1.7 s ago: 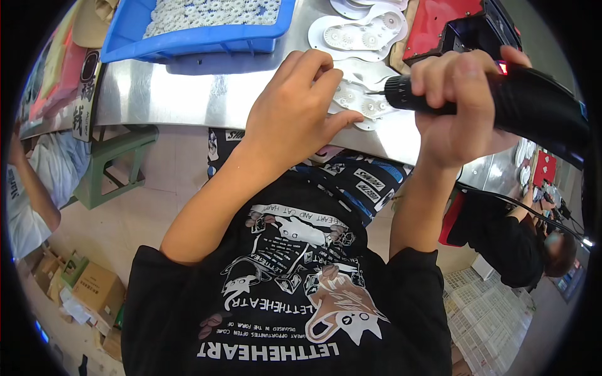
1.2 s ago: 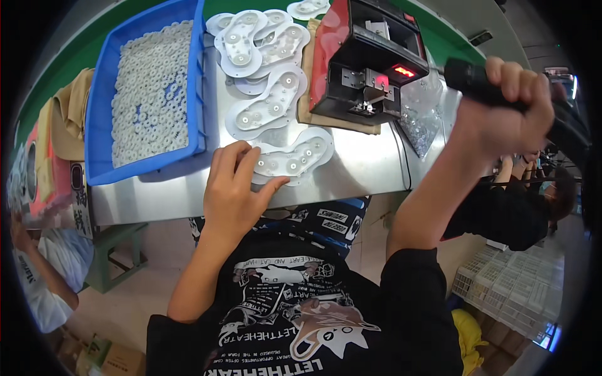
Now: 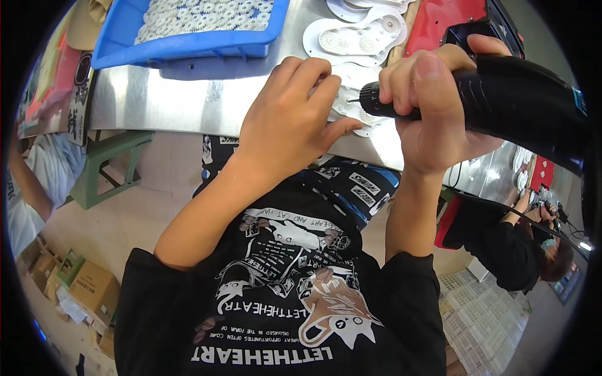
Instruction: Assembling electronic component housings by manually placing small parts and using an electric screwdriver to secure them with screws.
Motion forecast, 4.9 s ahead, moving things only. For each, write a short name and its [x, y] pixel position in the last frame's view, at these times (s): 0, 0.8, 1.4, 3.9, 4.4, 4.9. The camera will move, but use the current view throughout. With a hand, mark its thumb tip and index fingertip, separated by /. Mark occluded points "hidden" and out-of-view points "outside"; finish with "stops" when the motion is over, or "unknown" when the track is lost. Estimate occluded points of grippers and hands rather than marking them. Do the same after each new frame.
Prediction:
black electric screwdriver: [484, 102] [466, 98] hidden [482, 118] [483, 118] [491, 106]
white plastic gear housing: [356, 99] [356, 99] [375, 106] [359, 102] stops
right hand: [433, 65]/[477, 27] [442, 68]/[489, 32] unknown

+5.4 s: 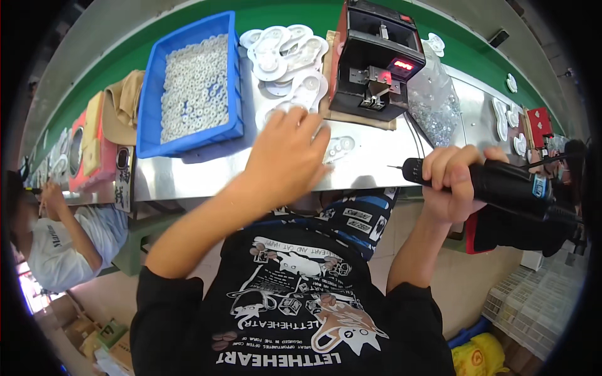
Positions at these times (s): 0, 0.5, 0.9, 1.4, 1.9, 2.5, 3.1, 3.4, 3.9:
black electric screwdriver: [484, 183] [453, 191] [476, 189] stops
white plastic gear housing: [331, 148] outside outside outside stops
white plastic gear housing: [305, 92] [305, 92] [305, 92] [309, 110] [281, 168] [221, 168] [239, 172] stops
left hand: [316, 156]/[318, 130] [266, 23]/[254, 5] outside [294, 151]/[292, 125] [251, 194]/[258, 176] [233, 201]/[230, 187] [222, 177]/[216, 173] [225, 172]/[222, 167] [226, 170]/[223, 165]
right hand: [459, 169]/[492, 138] [427, 181]/[447, 166] [457, 206]/[487, 221] [375, 84]/[379, 69] [200, 95]/[196, 93] [242, 187]/[231, 180] [269, 163]/[263, 150] [263, 164]/[257, 157] [257, 163]/[253, 156]

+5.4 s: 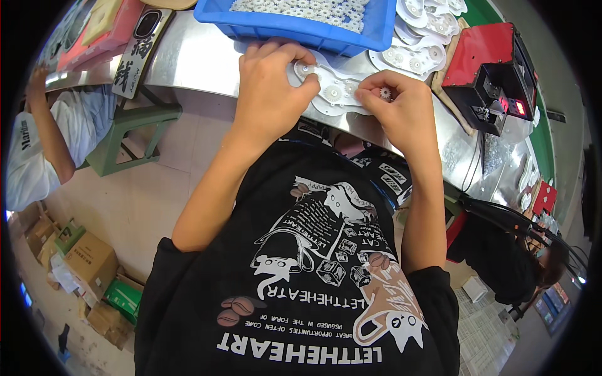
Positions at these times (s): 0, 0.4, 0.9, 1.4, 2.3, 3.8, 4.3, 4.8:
white plastic gear housing: [333, 88] [332, 86] [332, 88] [332, 90] [293, 71] [281, 72] stops
left hand: [310, 75]/[308, 64] [311, 76]/[308, 63] [311, 77]/[308, 65] [311, 78]/[308, 66] [247, 61]/[244, 53] [382, 121]/[408, 108] [379, 123]/[403, 109] [385, 126]/[397, 105]
right hand: [360, 93]/[361, 90] [353, 87]/[357, 78] [351, 91]/[357, 85] [355, 95]/[360, 91] [391, 102]/[390, 88] [431, 143]/[433, 138] [419, 130]/[421, 125] [384, 10]/outside

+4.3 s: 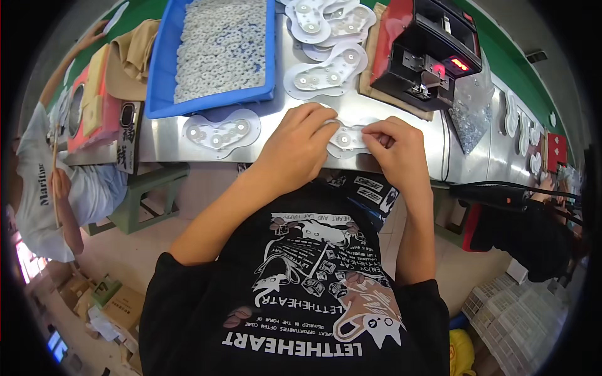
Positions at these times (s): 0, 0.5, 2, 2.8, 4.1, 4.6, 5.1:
white plastic gear housing: [348, 138] [347, 132] [344, 131] [343, 133] [232, 130] stops
white plastic gear housing: [325, 72] [325, 72] [325, 72] [325, 72] [325, 72] [313, 108] [312, 132]
left hand: [320, 145]/[337, 124] [327, 146]/[329, 123] [325, 140]/[322, 119] [321, 145]/[324, 125] [311, 152]/[313, 129] [327, 140]/[326, 118] [315, 159]/[319, 139]
right hand: [367, 137]/[369, 130] [267, 51]/[264, 33] [364, 136]/[367, 130] [361, 132]/[366, 127] [229, 44]/[225, 43] [234, 44]/[236, 45] [238, 62]/[234, 61]

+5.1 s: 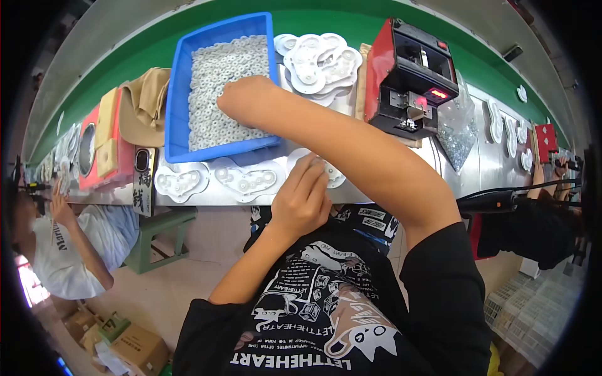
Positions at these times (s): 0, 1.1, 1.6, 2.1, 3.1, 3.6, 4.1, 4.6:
white plastic gear housing: [318, 169] [345, 155] [345, 154] [345, 157] [340, 158] [411, 166] [420, 167] [420, 167]
white plastic gear housing: [307, 62] [307, 62] [307, 62] [307, 62] [307, 62] [307, 62] [307, 62] [329, 45]
left hand: [322, 193]/[325, 175] [336, 166]/[339, 163] [338, 156]/[334, 152] [337, 156]/[331, 146] [334, 178]/[338, 160] [401, 187]/[411, 172] [400, 126]/[404, 113] [312, 51]/[309, 41]
right hand: [246, 107]/[241, 106] [356, 158]/[349, 149] [351, 147]/[348, 141] [353, 144]/[355, 140] [399, 171]/[397, 168] [424, 215]/[433, 199] [422, 203]/[428, 192] [416, 197]/[421, 187]

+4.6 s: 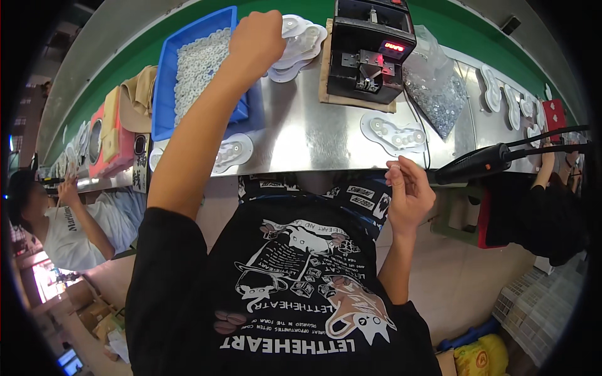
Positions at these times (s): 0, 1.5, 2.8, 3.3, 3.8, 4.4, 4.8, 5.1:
white plastic gear housing: [231, 152] [231, 152] [231, 152] [231, 152] [227, 177] [224, 201] [178, 227] [213, 161]
white plastic gear housing: [290, 28] [293, 147] [298, 166] stops
left hand: [276, 36]/[273, 28] [302, 168]/[289, 139] [305, 33]/[299, 23] [326, 33]/[321, 29] [269, 196]/[247, 181] [262, 197]/[255, 185] [245, 237]/[241, 229] [267, 166]/[263, 146]
right hand: [394, 168]/[400, 158] [299, 137]/[302, 126] [219, 116]/[210, 105] [253, 98]/[250, 94] [228, 76]/[234, 68] [267, 74]/[253, 68] [251, 81]/[252, 78] [227, 65]/[229, 61]

